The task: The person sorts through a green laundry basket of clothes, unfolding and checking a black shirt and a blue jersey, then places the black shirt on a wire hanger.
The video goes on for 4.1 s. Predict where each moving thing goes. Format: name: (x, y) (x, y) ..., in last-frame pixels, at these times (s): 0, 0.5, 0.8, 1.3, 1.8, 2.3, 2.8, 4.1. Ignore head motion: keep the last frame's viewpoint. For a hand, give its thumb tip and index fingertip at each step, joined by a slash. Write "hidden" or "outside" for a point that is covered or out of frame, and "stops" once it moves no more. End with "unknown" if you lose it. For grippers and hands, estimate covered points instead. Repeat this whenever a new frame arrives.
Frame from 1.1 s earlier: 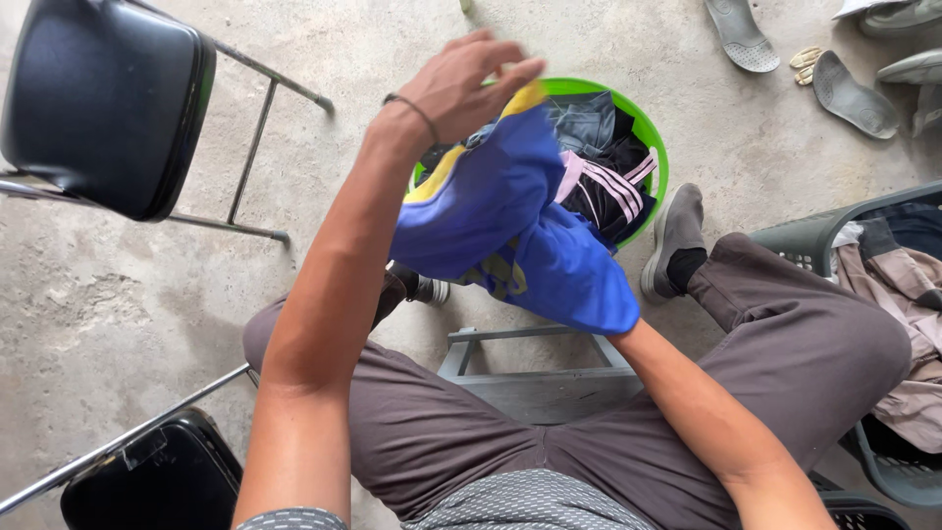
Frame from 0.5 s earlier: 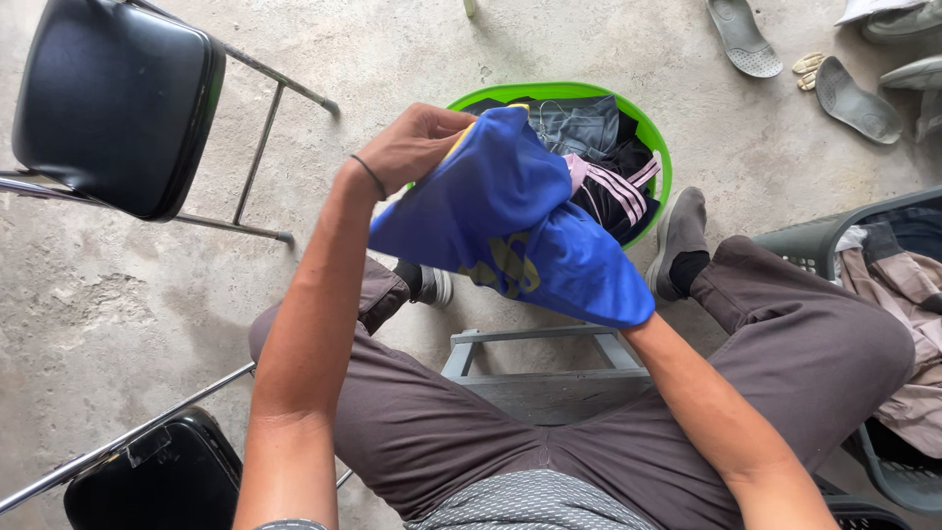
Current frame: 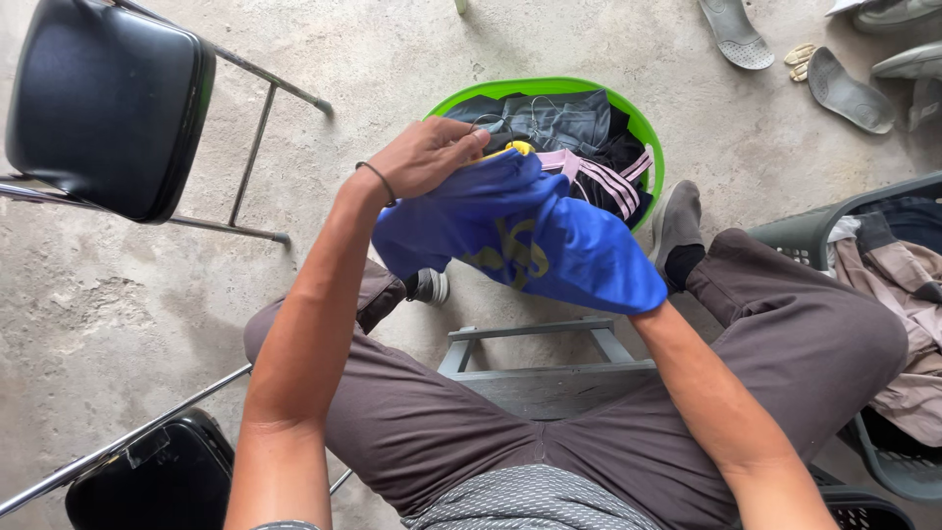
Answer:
blue and yellow jersey: (515, 233) (518, 224) (478, 145) (386, 119) (528, 187) (511, 205) (528, 180) (535, 177)
wire hanger: hidden hidden (274, 15) (382, 92) (496, 173) (424, 176) (468, 190) (609, 142)
left hand: (488, 139)/(482, 165) (445, 84)/(480, 111) outside outside (532, 191)/(527, 174) (434, 125)/(450, 125) (465, 162)/(481, 162) (447, 190)/(453, 178)
right hand: (535, 240)/(540, 220) (537, 239)/(546, 199) (592, 218)/(604, 176) (623, 226)/(621, 207) (579, 193)/(571, 174) (590, 268)/(586, 258) (631, 159)/(635, 129) (623, 143)/(619, 136)

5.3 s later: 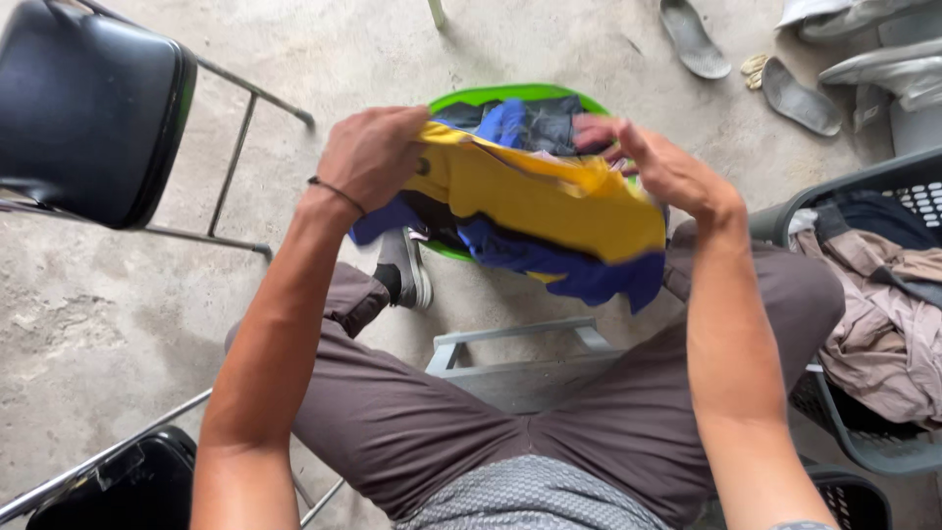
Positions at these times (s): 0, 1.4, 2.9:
blue and yellow jersey: (523, 206) (535, 77) (515, 188)
left hand: (422, 143)/(416, 140) (264, 61)/(277, 50) (415, 165)/(420, 165)
right hand: (616, 124)/(576, 140) outside (635, 151)/(628, 142)

